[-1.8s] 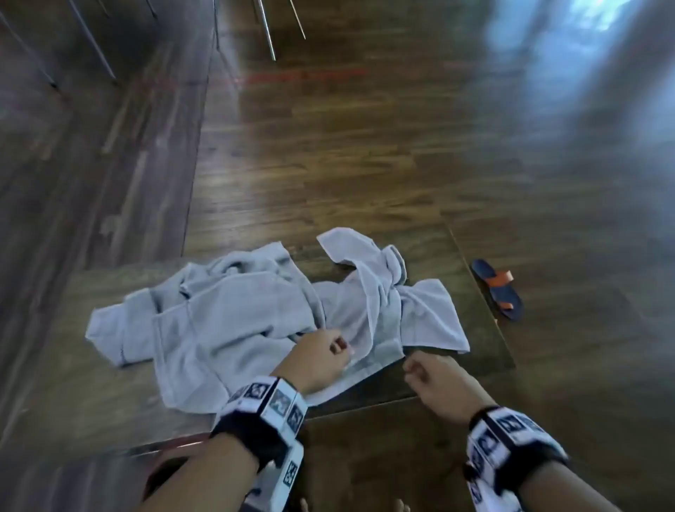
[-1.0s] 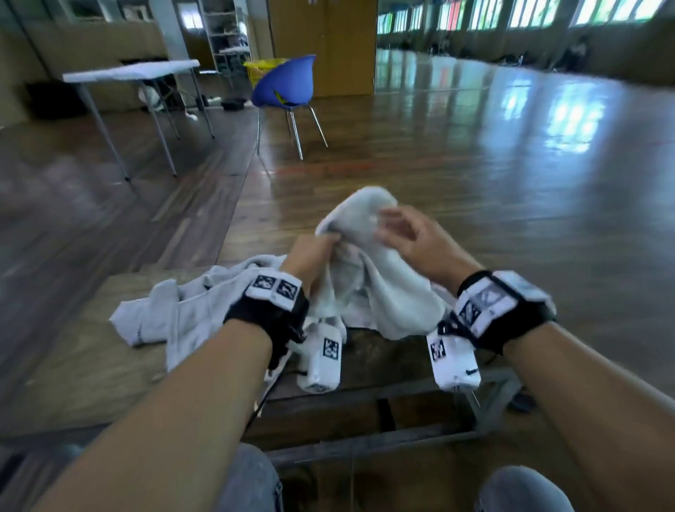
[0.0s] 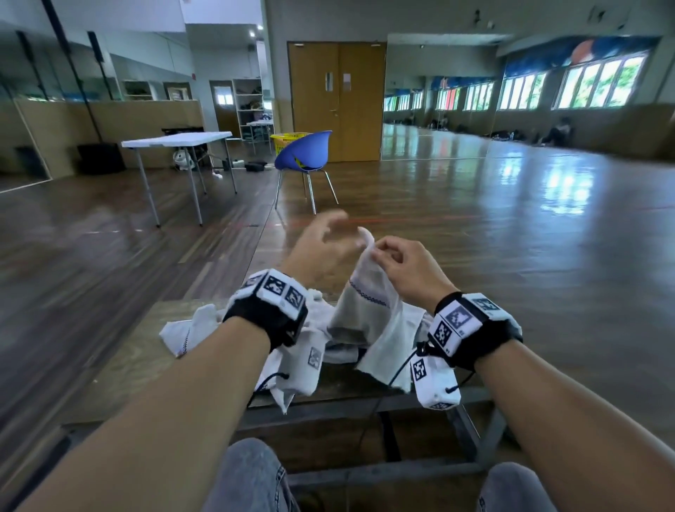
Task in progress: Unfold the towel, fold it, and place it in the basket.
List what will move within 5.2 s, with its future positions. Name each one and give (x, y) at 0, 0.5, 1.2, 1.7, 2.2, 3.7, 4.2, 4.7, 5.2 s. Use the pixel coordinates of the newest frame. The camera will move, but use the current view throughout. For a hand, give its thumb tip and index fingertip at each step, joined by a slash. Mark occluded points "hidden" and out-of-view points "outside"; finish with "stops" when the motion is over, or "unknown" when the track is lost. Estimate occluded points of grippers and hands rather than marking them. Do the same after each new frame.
light gray towel with checkered stripe: (371, 306) (409, 320) (397, 303) (395, 360) (387, 351) (386, 272) (407, 327) (393, 342) (382, 354)
left hand: (363, 243)/(349, 224) (404, 269)/(375, 273) (323, 254)/(316, 271) (361, 340)/(342, 347) (365, 331)/(359, 328) (329, 268)/(323, 279) (336, 307)/(326, 319) (341, 298)/(333, 300) (334, 305)/(331, 307)
right hand: (371, 250)/(367, 261) (395, 262)/(392, 262) (477, 289)/(478, 302) (442, 347)/(453, 360) (403, 334)/(417, 343) (448, 268)/(441, 266) (485, 302)/(485, 307) (444, 302)/(445, 306) (418, 311)/(419, 317)

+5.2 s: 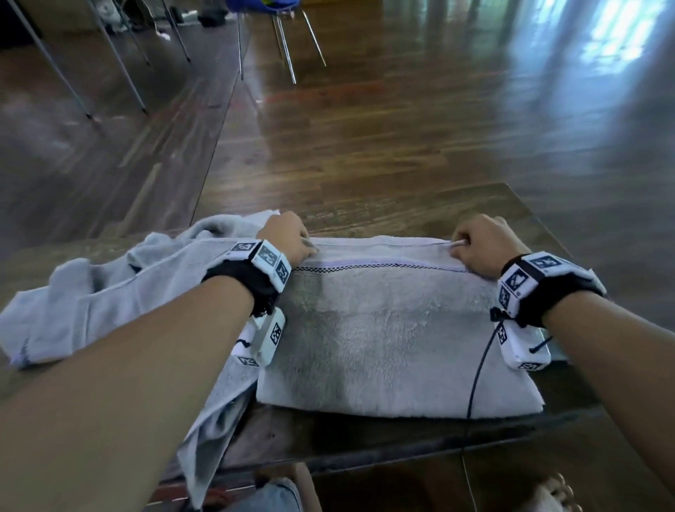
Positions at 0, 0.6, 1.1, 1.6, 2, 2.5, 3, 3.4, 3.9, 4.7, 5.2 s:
light gray towel with checkered stripe: (392, 327) (430, 362) (447, 355) (439, 354) (436, 356) (427, 349) (465, 342) (445, 274) (498, 325) (411, 328) (473, 157)
left hand: (305, 245)/(296, 255) (423, 244)/(437, 214) (461, 261)/(461, 258) (463, 283)/(465, 279) (463, 285)/(448, 279) (433, 301)/(418, 299) (323, 254)/(302, 241) (241, 125)/(227, 107) (252, 331)/(250, 318) (312, 283)/(306, 290) (300, 153)/(304, 127)
right hand: (458, 247)/(459, 259) (455, 296)/(451, 295) (475, 300)/(481, 283) (471, 287)/(478, 259) (468, 276)/(474, 266) (472, 266)/(475, 262) outside outside outside (512, 287)/(512, 289) outside

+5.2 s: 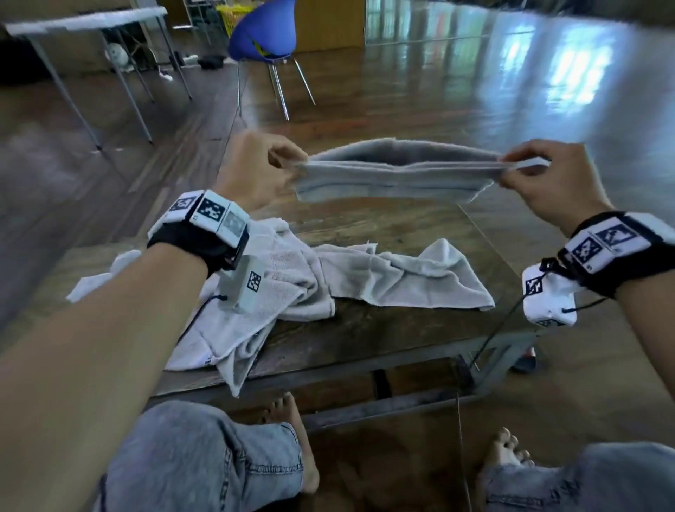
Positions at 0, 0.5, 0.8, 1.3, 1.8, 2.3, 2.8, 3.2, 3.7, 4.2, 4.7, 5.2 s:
light gray towel with checkered stripe: (395, 171) (391, 292) (389, 294) (389, 295) (389, 292) (386, 291) (378, 293) (396, 292) (402, 283) (442, 295) (432, 292) (432, 290)
left hand: (305, 169)/(307, 156) (323, 297)/(296, 302) (319, 301)/(294, 308) (306, 306)/(292, 306) (374, 298)/(371, 294) (379, 311)/(373, 270) (354, 312)/(332, 263) (327, 281)/(305, 277) (409, 248)/(397, 257) (434, 306)/(429, 292) (416, 286)/(406, 262) (432, 283)/(419, 282)
right hand: (497, 171)/(498, 159) (471, 314)/(480, 321) (467, 311)/(493, 323) (481, 327)/(502, 338) (399, 306)/(402, 303) (382, 317)/(389, 271) (401, 311)/(427, 267) (349, 320)/(352, 281) (414, 236)/(385, 262) (457, 292)/(464, 287) (438, 310)/(440, 280) (457, 313)/(444, 271)

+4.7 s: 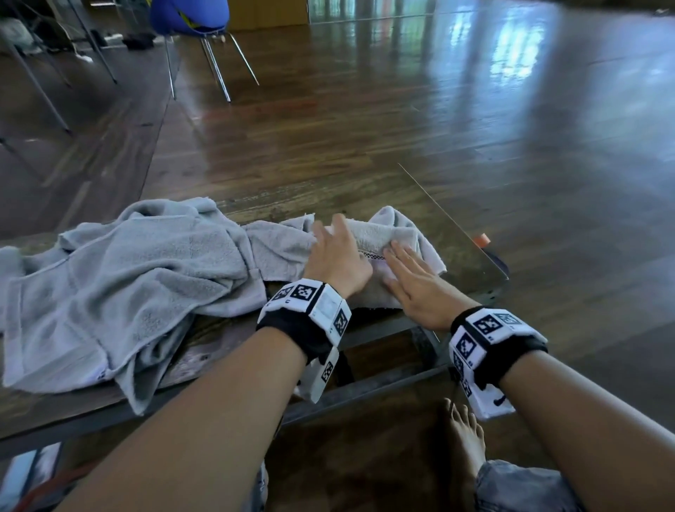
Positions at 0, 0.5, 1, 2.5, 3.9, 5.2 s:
light gray towel with checkered stripe: (378, 262) (377, 259) (374, 266) (64, 196) outside hidden
left hand: (358, 256)/(346, 230) (374, 250)/(362, 252) (366, 253)/(337, 253) outside/(12, 186) outside (179, 219)/(173, 252)
right hand: (386, 281)/(386, 248) (406, 282)/(389, 236) (405, 267)/(420, 275) (129, 160)/(141, 165) outside (267, 197)/(260, 216)

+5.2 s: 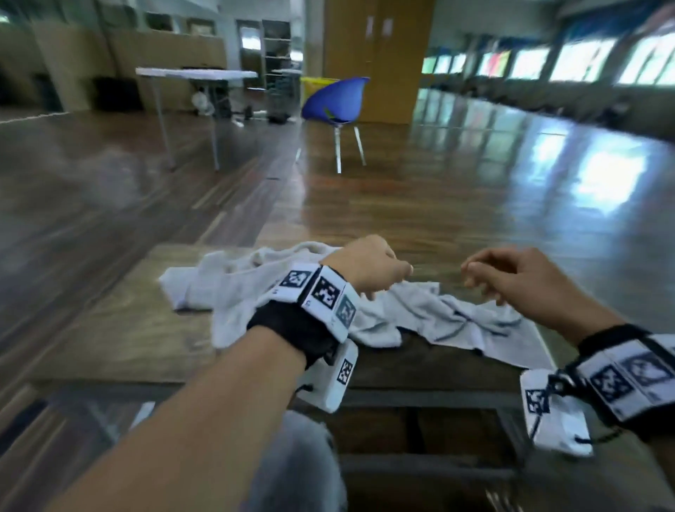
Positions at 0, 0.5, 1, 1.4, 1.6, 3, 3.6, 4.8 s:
light gray towel with checkered stripe: (459, 320) (481, 306) (533, 285) (520, 293) (531, 295) (546, 314) (533, 302) (523, 323)
left hand: (407, 266)/(390, 286) (434, 333)/(430, 327) (460, 290)/(457, 292) (452, 257)/(456, 279) (471, 263)/(472, 286) (506, 294)/(491, 294) (462, 261)/(437, 268) (455, 314)/(438, 317)
right hand: (469, 266)/(463, 277) (487, 336)/(487, 328) (533, 286)/(526, 277) (480, 313)/(493, 275) (475, 318)/(486, 265) (495, 316)/(488, 288) (509, 312)/(533, 322) (549, 348)/(550, 354)

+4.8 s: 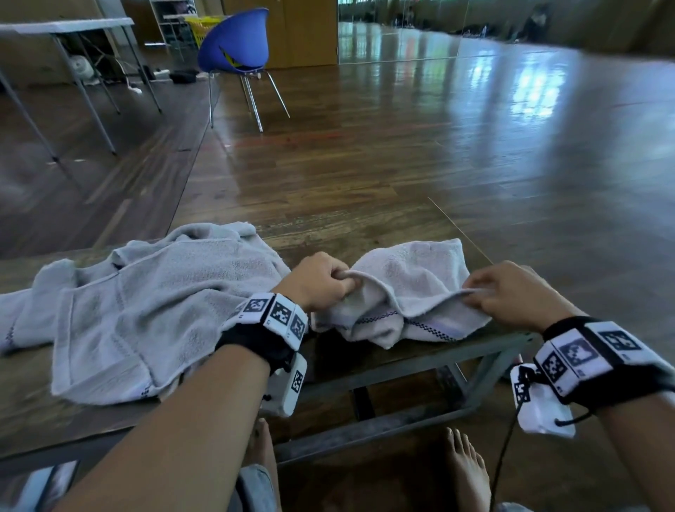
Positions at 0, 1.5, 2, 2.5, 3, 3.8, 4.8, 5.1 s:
light gray towel with checkered stripe: (403, 293) (336, 162) (347, 196) (400, 240) (418, 347) (374, 329) (380, 323) (388, 333)
left hand: (356, 281)/(334, 291) (267, 132)/(273, 143) (270, 196)/(279, 202) (265, 239)/(265, 250) (292, 309)/(280, 328) (318, 298)/(305, 301) (357, 261)/(358, 248) (387, 291)/(385, 280)
right hand: (462, 298)/(463, 305) (410, 120)/(406, 113) (431, 180)/(419, 176) (537, 217)/(537, 210) (528, 285)/(529, 281) (443, 298)/(447, 300) (414, 261)/(416, 262) (403, 284)/(406, 277)

